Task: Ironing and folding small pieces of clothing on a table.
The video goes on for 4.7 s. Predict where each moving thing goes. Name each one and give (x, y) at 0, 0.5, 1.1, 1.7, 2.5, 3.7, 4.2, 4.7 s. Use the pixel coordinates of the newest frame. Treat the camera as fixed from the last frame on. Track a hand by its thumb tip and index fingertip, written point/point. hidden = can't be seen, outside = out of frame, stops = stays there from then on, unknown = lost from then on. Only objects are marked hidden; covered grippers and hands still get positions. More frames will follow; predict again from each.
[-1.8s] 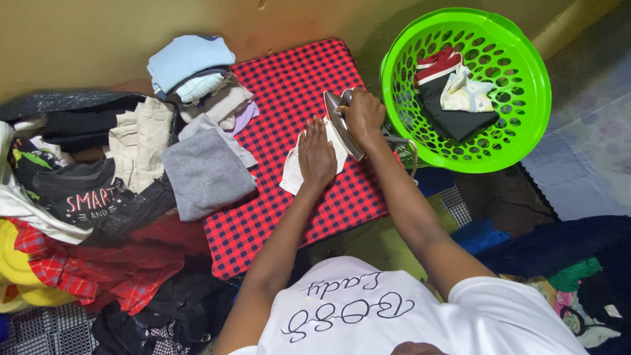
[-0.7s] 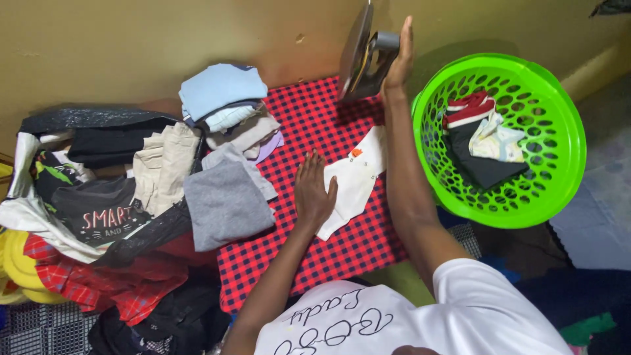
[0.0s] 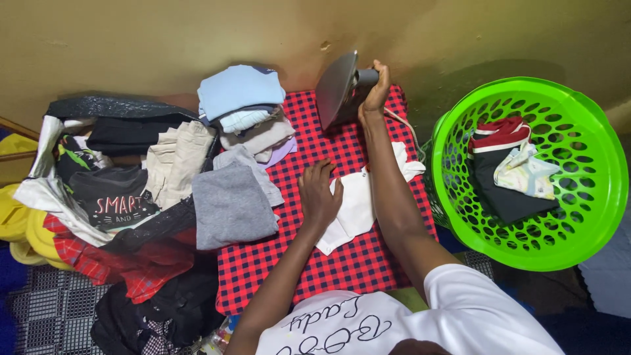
white baby onesie with lettering: (361, 200) (362, 204) (356, 209) (357, 201) (367, 197) (327, 193) (333, 183) (329, 188)
left hand: (338, 180)/(331, 166) (335, 183)/(329, 170) (321, 188)/(326, 178) (311, 213)/(295, 208) (331, 194)/(319, 181) (256, 198)/(309, 177) (289, 168)/(296, 173) (346, 201)/(331, 170)
right hand: (383, 64)/(374, 65) (394, 84)/(378, 83) (348, 193)/(365, 165) (326, 258)/(328, 247) (352, 218)/(366, 205) (381, 175)/(364, 164) (369, 175)/(370, 170) (374, 176)/(386, 165)

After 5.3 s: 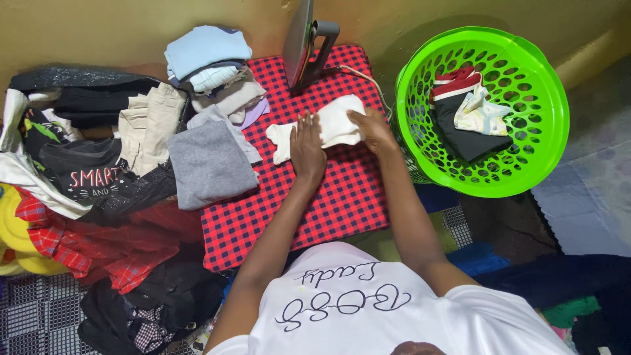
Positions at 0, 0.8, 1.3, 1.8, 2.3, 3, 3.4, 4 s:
white baby onesie with lettering: (317, 129) (323, 137) (324, 137) (336, 137) (328, 120) (334, 132) (333, 138) (327, 133)
left hand: (317, 140)/(313, 113) (336, 150)/(333, 125) (333, 145)/(328, 122) (350, 138)/(340, 95) (311, 102)/(313, 96) (308, 140)/(314, 132) (296, 139)/(291, 159) (302, 128)/(300, 125)
right hand: (349, 112)/(345, 115) (333, 131)/(334, 115) (355, 125)/(380, 112) (354, 125)/(351, 115) (371, 111)/(340, 117) (354, 124)/(353, 124) (353, 130)/(359, 126) (318, 135)/(322, 101)

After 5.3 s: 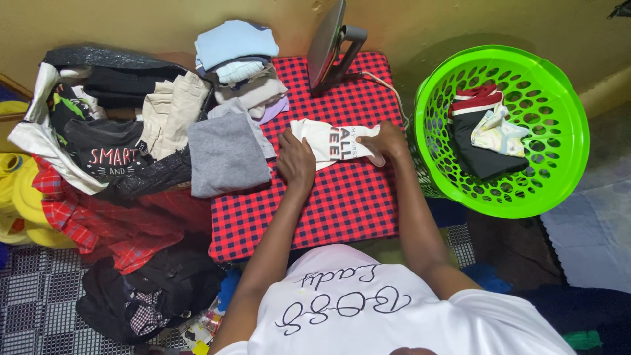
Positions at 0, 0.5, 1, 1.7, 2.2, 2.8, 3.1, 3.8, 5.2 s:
grey clothes iron: (332, 49) (332, 49) (332, 49) (332, 49) (332, 49) (332, 49) (332, 49) (332, 49) (371, 142)
left hand: (304, 139)/(288, 131) (303, 141)/(287, 133) (304, 141)/(287, 132) (327, 144)/(312, 123) (322, 141)/(309, 122) (327, 140)/(314, 118) (326, 138)/(308, 117) stops
right hand: (357, 142)/(376, 135) (356, 146)/(371, 148) (361, 135)/(375, 120) (337, 142)/(355, 120) (341, 140)/(366, 121) (340, 136)/(357, 117) (344, 134)/(367, 116) (371, 72)/(377, 67) (369, 127)/(389, 127)

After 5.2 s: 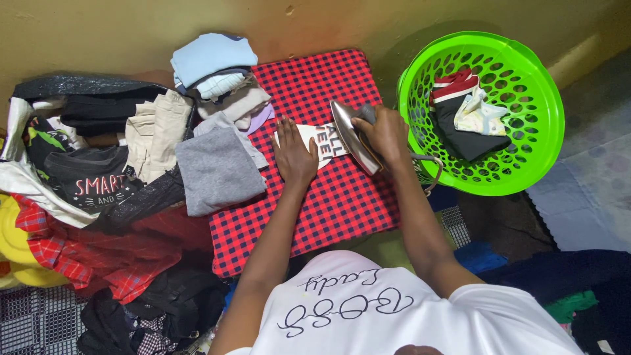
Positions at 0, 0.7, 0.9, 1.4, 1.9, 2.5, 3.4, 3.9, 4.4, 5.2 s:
grey clothes iron: (357, 136) (356, 142) (355, 139) (359, 139) (359, 136) (360, 142) (343, 144) (338, 143) (337, 146) (319, 152)
white baby onesie with lettering: (327, 142) (328, 142) (327, 142) (329, 141) (328, 141) (327, 143) (321, 145) (322, 147) (319, 147) (308, 149)
left hand: (311, 137)/(288, 120) (312, 136)/(289, 120) (311, 137)/(289, 119) (312, 137)/(289, 121) (311, 138)/(289, 121) (311, 139)/(288, 122) (311, 140)/(288, 123) (311, 141)/(289, 124) (311, 140)/(289, 123) (288, 151)/(268, 135)
right hand: (354, 121)/(373, 119) (348, 124)/(366, 119) (348, 122)/(363, 116) (351, 123)/(368, 118) (352, 119)/(369, 116) (354, 125)/(372, 122) (334, 128)/(349, 123) (329, 127)/(345, 121) (326, 133)/(343, 124) (308, 140)/(321, 130)

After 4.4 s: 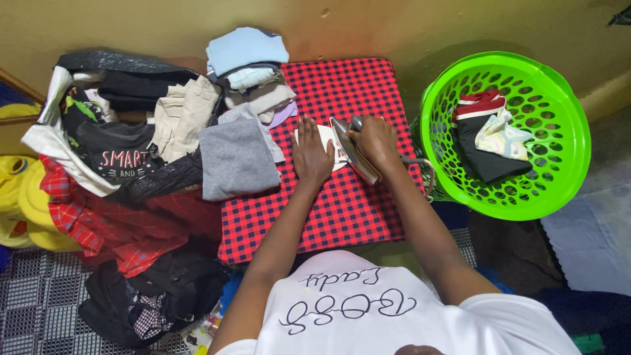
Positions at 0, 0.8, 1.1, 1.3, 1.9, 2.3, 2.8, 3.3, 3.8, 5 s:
grey clothes iron: (355, 148) (337, 151) (340, 152) (338, 153) (336, 150) (332, 147) (341, 159) (331, 159) (332, 159) (364, 73)
left hand: (330, 140)/(310, 120) (307, 147)/(289, 130) (305, 147)/(289, 129) (298, 142)/(283, 127) (292, 126)/(288, 130) (293, 126)/(289, 130) (298, 134)/(287, 130) (306, 165)/(289, 161) (300, 159)/(286, 156) (309, 131)/(294, 130)
right hand: (346, 134)/(363, 127) (327, 139)/(341, 131) (329, 143)/(345, 135) (328, 143)/(345, 135) (324, 139)/(338, 132) (320, 136)/(334, 127) (330, 147)/(341, 140) (320, 152)/(335, 141) (321, 153)/(336, 142) (378, 50)/(373, 56)

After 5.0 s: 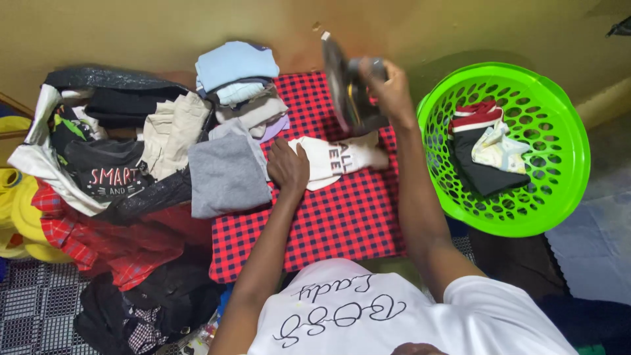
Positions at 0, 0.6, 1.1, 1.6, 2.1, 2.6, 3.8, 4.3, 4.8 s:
grey clothes iron: (350, 89) (351, 62) (346, 67) stops
white baby onesie with lettering: (335, 160) (335, 152) (333, 157) (333, 161) (326, 163) (331, 163) (331, 160) (333, 160) (322, 156)
left hand: (299, 144)/(284, 144) (298, 137)/(285, 135) (298, 143)/(284, 141) (325, 165)/(303, 144) (299, 171)/(278, 153) (297, 176)/(275, 170) (319, 173)/(298, 151) (303, 162)/(285, 158) (291, 149)/(332, 162)
right hand: (364, 67)/(360, 72) (389, 45)/(380, 47) (393, 71)/(378, 78) (320, 169)/(330, 142) (334, 156)/(356, 136) (301, 146)/(302, 139) (330, 161)/(343, 137) (306, 185)/(319, 153) (322, 154)/(306, 137)

